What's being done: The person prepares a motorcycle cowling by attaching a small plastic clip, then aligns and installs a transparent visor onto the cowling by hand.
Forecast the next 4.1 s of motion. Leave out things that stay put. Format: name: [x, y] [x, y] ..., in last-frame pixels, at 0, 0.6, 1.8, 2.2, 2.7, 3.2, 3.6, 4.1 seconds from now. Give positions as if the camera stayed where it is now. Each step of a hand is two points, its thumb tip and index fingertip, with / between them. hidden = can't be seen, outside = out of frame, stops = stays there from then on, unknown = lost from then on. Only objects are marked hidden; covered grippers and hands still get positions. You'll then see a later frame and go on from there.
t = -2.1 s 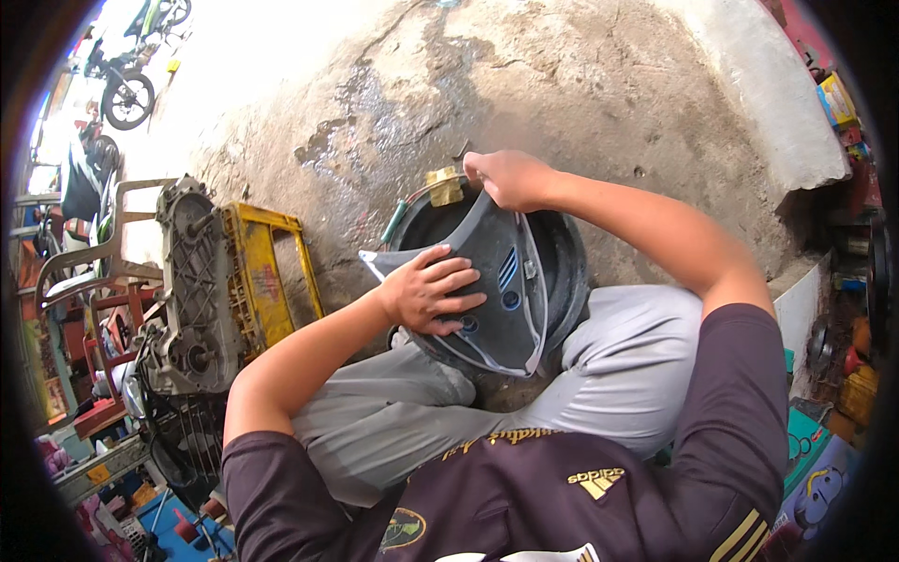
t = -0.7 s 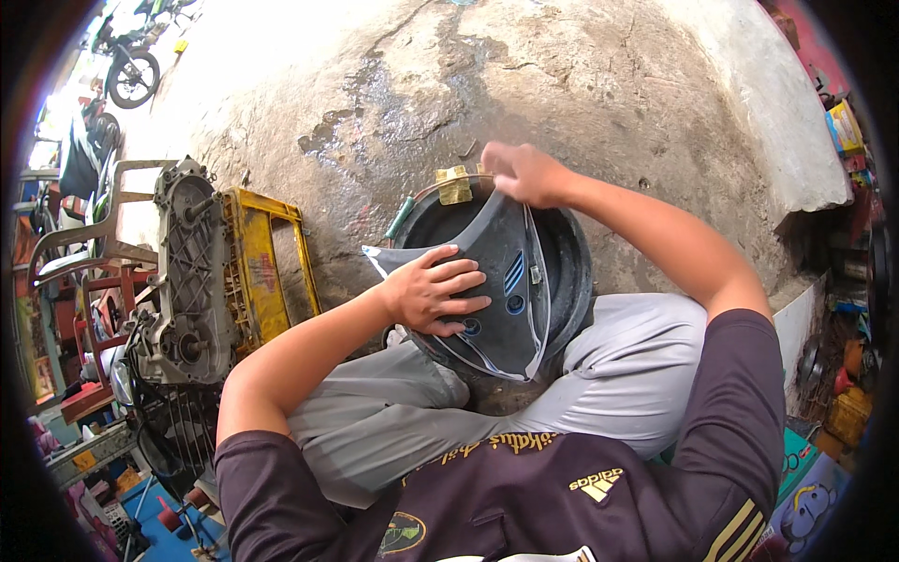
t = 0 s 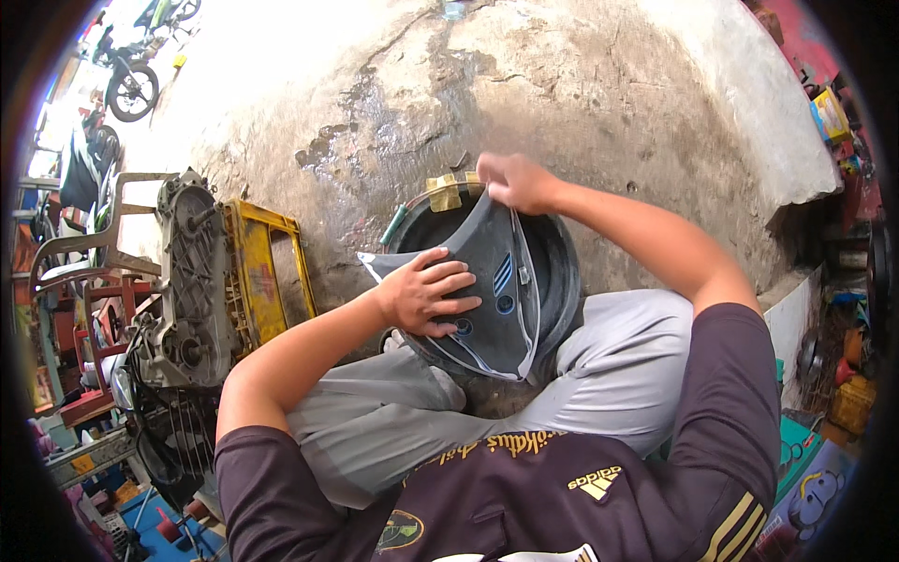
small folded piece of sandpaper: hidden hidden [464, 256] [476, 260] [482, 263] [465, 249] [467, 246] [468, 261]
left hand: [451, 327]/[478, 303] [437, 291]/[441, 242] [449, 276]/[442, 266] [460, 278]/[452, 271] [459, 286]/[453, 273] [449, 277]/[442, 264] stops
right hand: [493, 188]/[485, 176] [541, 157]/[538, 145] [484, 265]/[477, 243] [491, 275]/[492, 251] [490, 281]/[498, 273] [486, 261]/[486, 244] [489, 258]/[486, 245] [494, 277]/[487, 261]

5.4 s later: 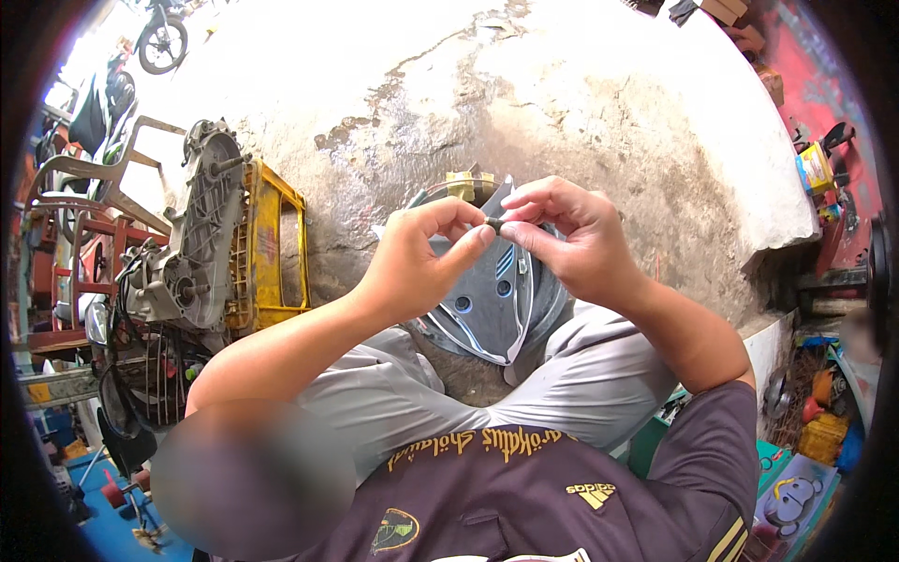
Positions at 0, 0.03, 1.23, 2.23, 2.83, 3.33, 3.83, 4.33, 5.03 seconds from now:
left hand: [485, 235]/[479, 230] [484, 236]/[479, 231] [483, 241]/[477, 225] [479, 231]/[476, 219] [484, 231]/[479, 217] [478, 229]/[476, 221] [473, 226]/[472, 217] [473, 257]/[473, 213] [475, 283]/[499, 241]
right hand: [514, 230]/[506, 206] [515, 230]/[507, 205] [514, 231]/[505, 217] [509, 224]/[501, 218] [509, 224]/[501, 217] [505, 230]/[498, 220] [510, 223]/[501, 215] [529, 178]/[526, 175] [510, 183]/[510, 179]

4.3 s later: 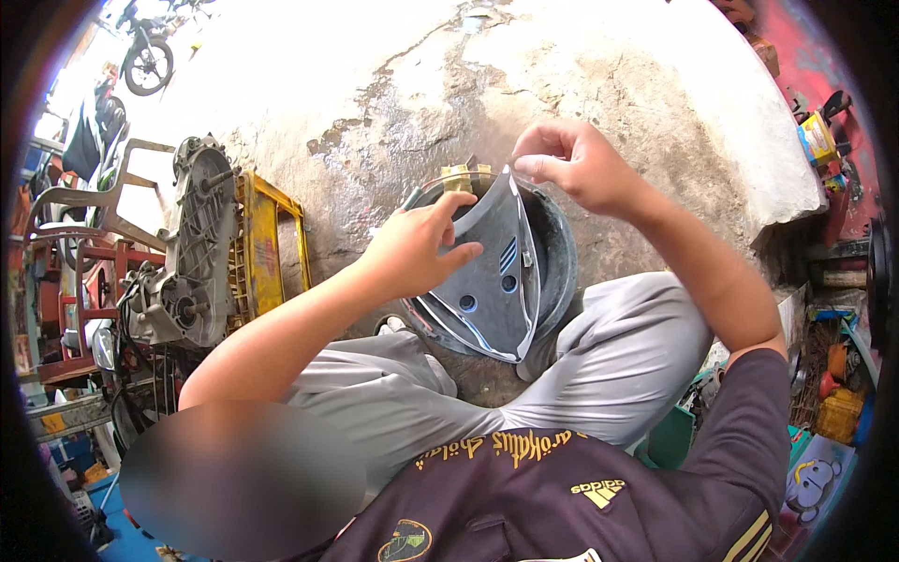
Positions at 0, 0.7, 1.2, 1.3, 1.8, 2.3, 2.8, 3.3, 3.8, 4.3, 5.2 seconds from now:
left hand: [471, 255]/[467, 208] [477, 280]/[498, 235] [468, 277]/[488, 246] stops
right hand: [521, 167]/[518, 164] [505, 173]/[505, 169] [503, 184]/[497, 180] [510, 173]/[507, 170] [499, 177]/[497, 176] [493, 187]/[493, 185] [486, 196]/[488, 192] [502, 177]/[504, 175] [493, 184]/[495, 180] [495, 186]/[501, 183] [517, 156]/[521, 155]

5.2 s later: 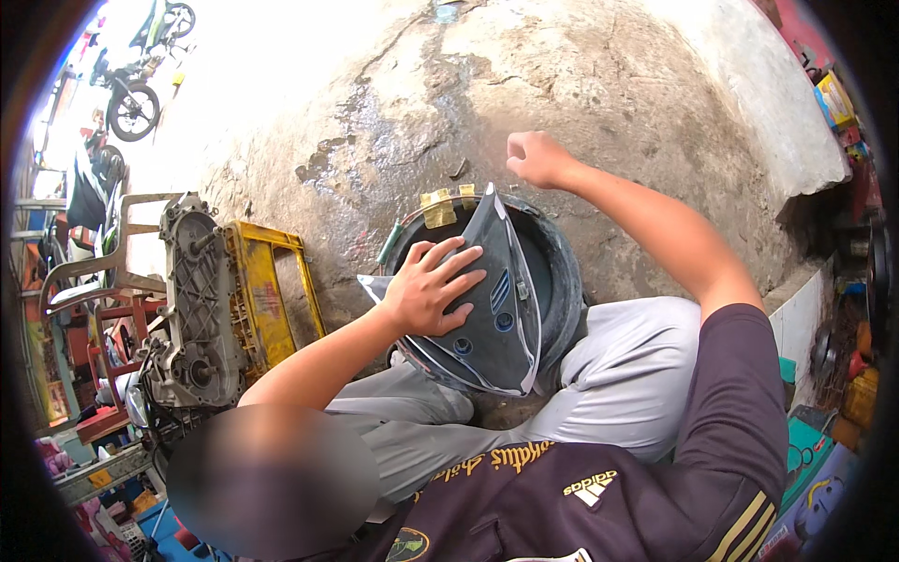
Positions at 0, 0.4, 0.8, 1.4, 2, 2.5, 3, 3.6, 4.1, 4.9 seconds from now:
right hand: [510, 164]/[515, 160] [500, 183]/[502, 179] [500, 172]/[502, 169] [488, 181]/[490, 178] [493, 184]/[493, 180] [482, 205]/[484, 202] [479, 210]/[481, 205] [491, 186]/[493, 184] [493, 188]/[498, 185] [485, 203]/[488, 200]

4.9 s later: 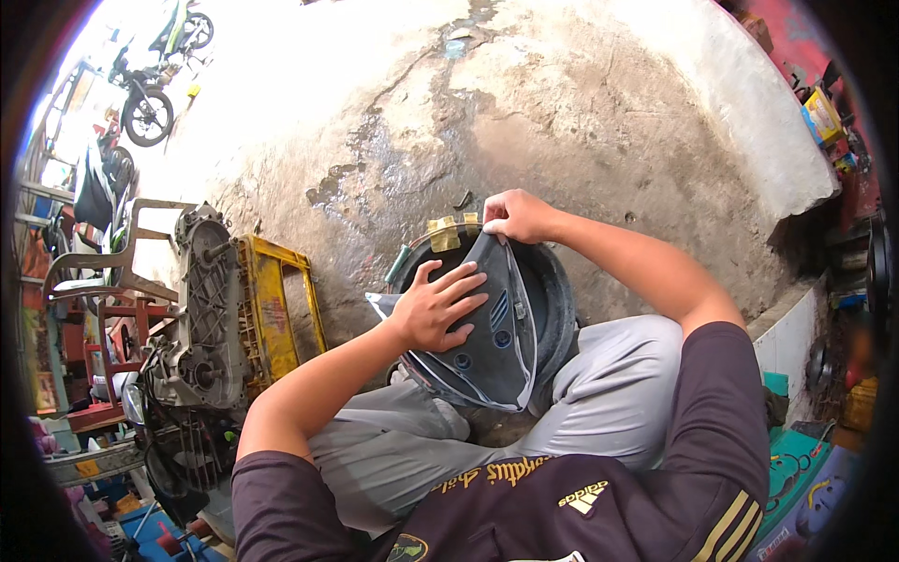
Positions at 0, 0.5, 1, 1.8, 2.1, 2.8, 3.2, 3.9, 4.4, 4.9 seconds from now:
right hand: [489, 230]/[492, 228] [495, 221]/[498, 218] [503, 210]/[504, 210] [493, 218]/[497, 215] [490, 228]/[493, 224] [489, 228]/[492, 224] [507, 218]/[509, 212] [488, 234]/[492, 229] [489, 235]/[492, 230] [496, 220]/[501, 218]

